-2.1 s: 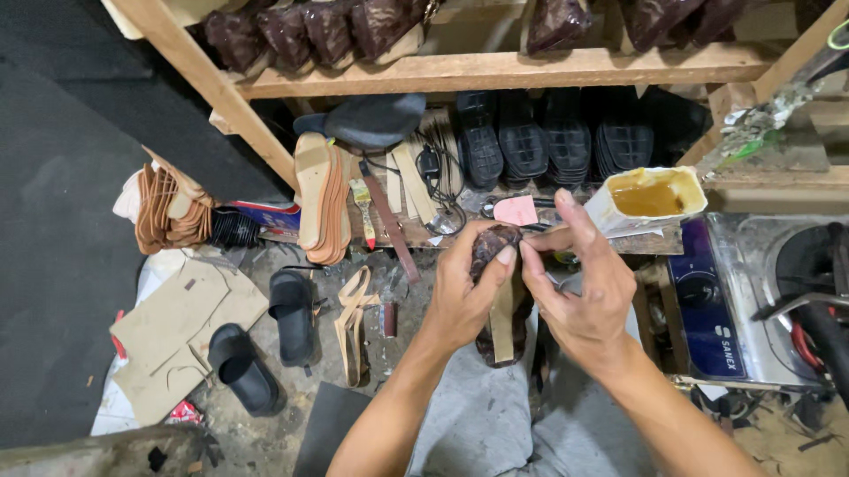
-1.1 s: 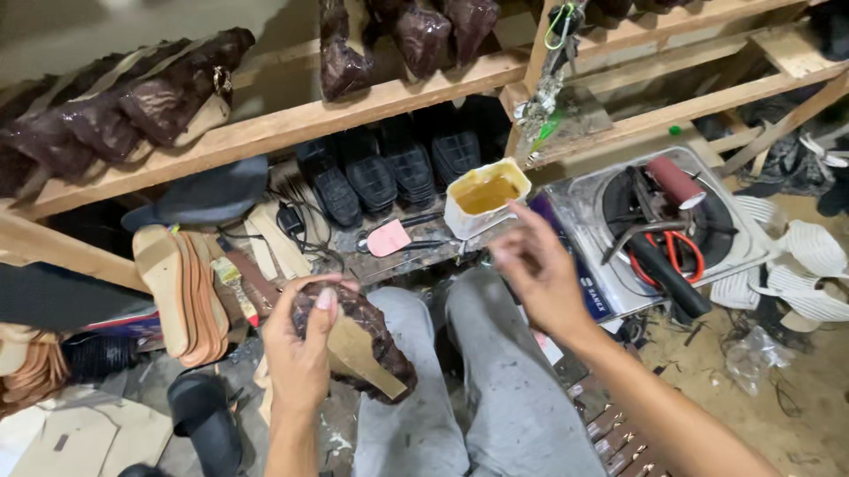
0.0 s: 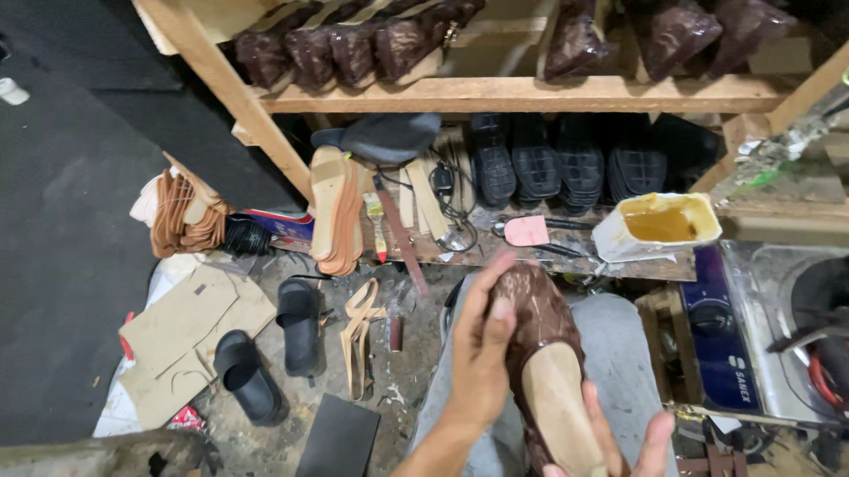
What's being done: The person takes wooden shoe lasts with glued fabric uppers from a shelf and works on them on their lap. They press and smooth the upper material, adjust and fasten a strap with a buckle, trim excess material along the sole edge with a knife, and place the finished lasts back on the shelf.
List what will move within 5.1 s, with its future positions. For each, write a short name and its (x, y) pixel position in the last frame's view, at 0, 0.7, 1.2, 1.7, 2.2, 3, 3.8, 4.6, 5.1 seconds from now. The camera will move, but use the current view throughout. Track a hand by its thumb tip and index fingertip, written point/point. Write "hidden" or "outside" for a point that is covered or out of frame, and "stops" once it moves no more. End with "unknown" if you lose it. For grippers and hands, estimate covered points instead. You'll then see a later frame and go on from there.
wooden shoe last with brown lace upper: (547, 378) (528, 395) (498, 319) (495, 323) (537, 331) (573, 335) (581, 418) (557, 391) (569, 359)
left hand: (502, 307)/(509, 263) (468, 295)/(512, 266) (521, 322)/(506, 276) (511, 314)/(513, 277) (514, 322)/(510, 284) (523, 325)/(524, 291) (580, 382)/(574, 333) (563, 372)/(554, 329) (494, 311)/(484, 279)
right hand: (578, 461)/(644, 413) (628, 457)/(597, 376) (587, 328)/(605, 263) (527, 308)/(552, 229) (557, 305)/(558, 231) (545, 340)/(579, 248) (613, 351)/(627, 308) (560, 340)/(585, 293) (604, 322)/(644, 289)

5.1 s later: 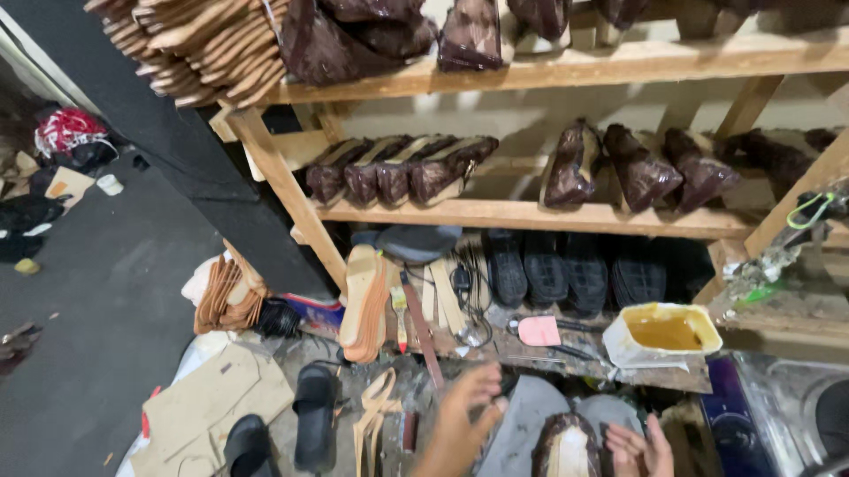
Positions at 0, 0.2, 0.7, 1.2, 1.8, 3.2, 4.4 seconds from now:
wooden shoe last with brown lace upper: (568, 453) (568, 453) outside outside outside outside outside
left hand: (505, 412)/(496, 379) (495, 417)/(491, 387) (559, 445)/(553, 425) (553, 450)/(572, 450) (536, 451)/(555, 448) outside outside
right hand: (620, 435)/(659, 401) (634, 448)/(660, 419) (638, 464)/(655, 434) (626, 386)/(623, 362) (594, 415)/(594, 392) outside outside/(629, 455)

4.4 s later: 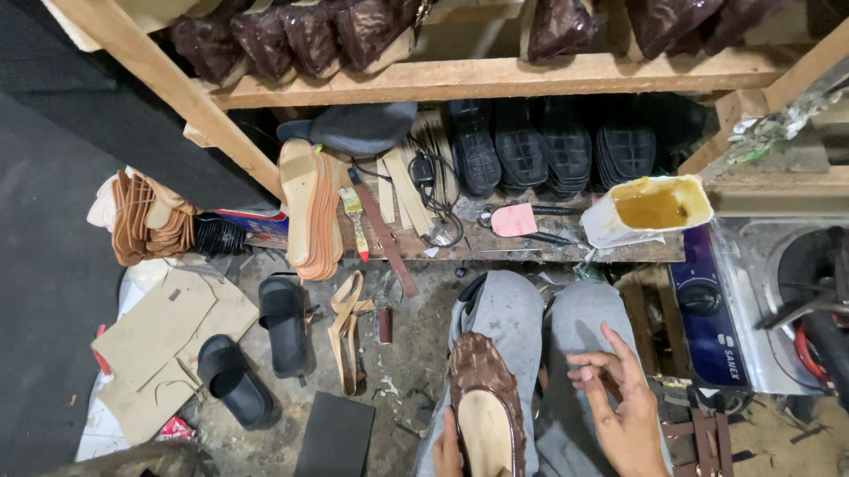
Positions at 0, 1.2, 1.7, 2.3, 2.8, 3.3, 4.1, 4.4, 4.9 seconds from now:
wooden shoe last with brown lace upper: (486, 417) (471, 435) (471, 435) (471, 435) (471, 435) (483, 475) outside outside outside
brown strap with gold buckle: (383, 233) (444, 276) (506, 366) (505, 443) (497, 476) outside outside outside outside
left hand: (492, 423)/(452, 400) (459, 323)/(457, 305) (483, 407)/(490, 381) (434, 430)/(446, 443) (426, 470)/outside outside outside outside outside
right hand: (587, 371)/(605, 326) (532, 342)/(546, 294) (561, 361)/(544, 341) (575, 445)/(558, 430) outside outside outside outside outside

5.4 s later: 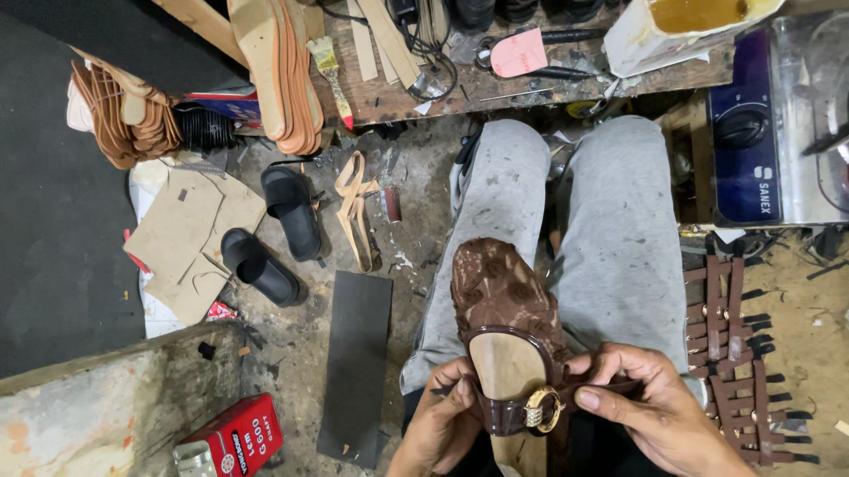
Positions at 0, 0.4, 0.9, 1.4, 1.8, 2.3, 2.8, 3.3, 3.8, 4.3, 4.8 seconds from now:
wooden shoe last with brown lace upper: (509, 364) (509, 364) (502, 367) (547, 368) (550, 369) (533, 368) (535, 369) (595, 380) (562, 374) (521, 390) (521, 384)
brown strap with gold buckle: (517, 413) (513, 414) (506, 421) (549, 424) (556, 435) (536, 436) (536, 436) (594, 436) (564, 445) (524, 448) (526, 441)
left hand: (466, 383)/(473, 386) (468, 378)/(490, 366) (473, 373)/(492, 354) (491, 391)/(487, 393) (495, 393)/(489, 395) (485, 388)/(483, 394) (487, 392)/(485, 395) (518, 403)/(506, 404) (509, 396)/(501, 396) (513, 395)/(536, 379) (521, 375)/(541, 374)
right hand: (589, 394)/(599, 393) (586, 395)/(597, 397) (579, 398)/(592, 395) (590, 391)/(600, 391) (599, 399)/(606, 393) (595, 404)/(606, 397) (592, 403)/(603, 397) (619, 398)/(589, 365) (611, 403)/(612, 387) (611, 411)/(619, 406) (605, 401)/(609, 392)

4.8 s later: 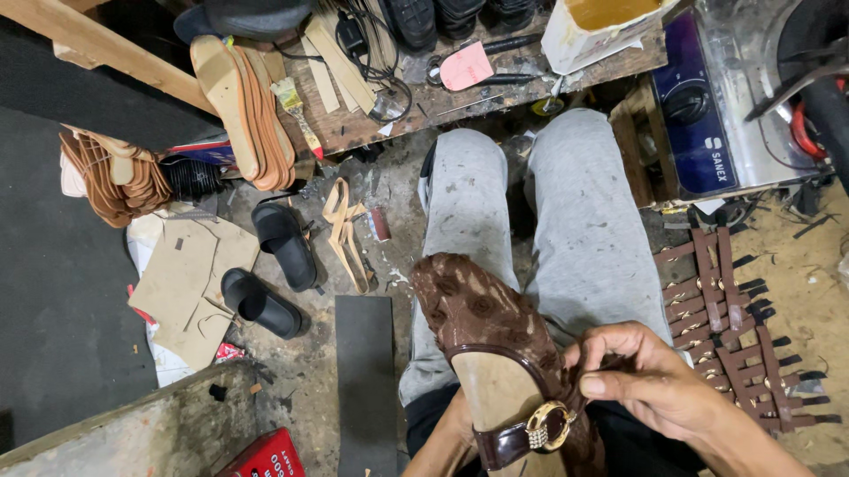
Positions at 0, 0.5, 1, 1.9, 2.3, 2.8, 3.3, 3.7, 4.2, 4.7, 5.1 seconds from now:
wooden shoe last with brown lace upper: (501, 378) (491, 386) (501, 391) (444, 290) (440, 307) (455, 306) (466, 322) (491, 372) (485, 412) (488, 383) (498, 371)
brown strap with gold buckle: (524, 435) (516, 445) (549, 453) (467, 326) (436, 344) (446, 338) (462, 357) (514, 432) (544, 465) (510, 445) (533, 430)
left hand: (515, 371)/(535, 367) (519, 368)/(540, 367) (547, 374)/(579, 383) (462, 282)/(497, 289) (468, 302)/(490, 302) (484, 300)/(513, 306) (500, 316)/(523, 333) (517, 347)/(538, 354) (496, 374)/(511, 383) (504, 372)/(513, 381) (514, 367)/(521, 377)
right hand: (590, 383)/(594, 375) (577, 394)/(583, 388) (567, 384)/(547, 370) (665, 226)/(702, 159) (573, 291)/(564, 251) (558, 293)/(540, 263) (554, 326)/(530, 271) (566, 405)/(542, 345) (579, 433)/(604, 418) (580, 403)/(603, 395) (569, 390)/(579, 377)

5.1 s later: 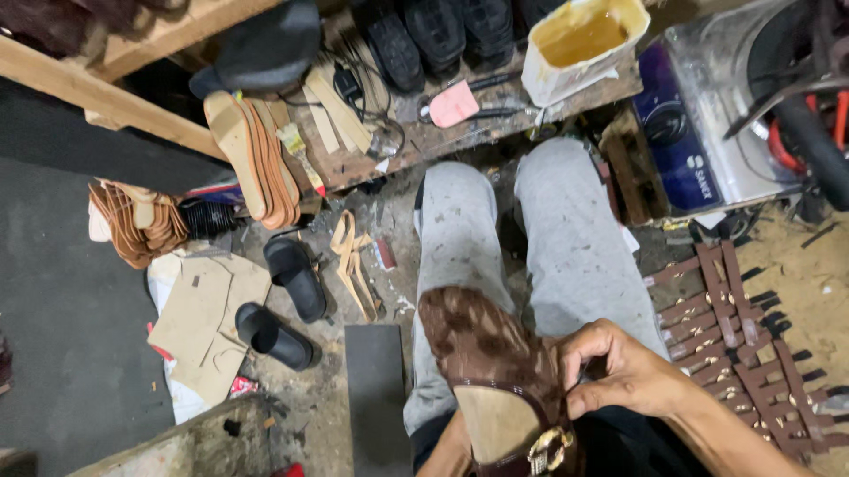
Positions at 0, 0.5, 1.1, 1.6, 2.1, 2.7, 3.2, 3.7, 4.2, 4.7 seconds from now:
wooden shoe last with brown lace upper: (500, 395) (538, 362) (550, 315) (514, 147) (481, 161) (487, 160) (475, 157) (487, 144) (499, 152) (485, 150)
brown strap with gold buckle: (537, 454) (536, 417) (534, 376) (497, 160) (482, 159) (493, 165) (487, 158) (496, 186) (508, 212) (492, 200)
left hand: (518, 391)/(525, 401) (538, 368)/(540, 377) (492, 300)/(491, 309) (493, 150)/(484, 144) (487, 182)/(464, 133) (489, 184)/(467, 131) (493, 173)/(471, 138) (451, 192)/(480, 170) (449, 214)/(476, 191) (435, 207)/(468, 181)
right hand: (568, 412)/(578, 398) (596, 377)/(588, 365) (626, 211)/(675, 138) (519, 173)/(510, 126) (495, 175)/(488, 144) (493, 153)/(494, 146) (497, 146)/(501, 107) (550, 154)/(535, 111) (544, 183)/(538, 169) (531, 200)/(541, 197)

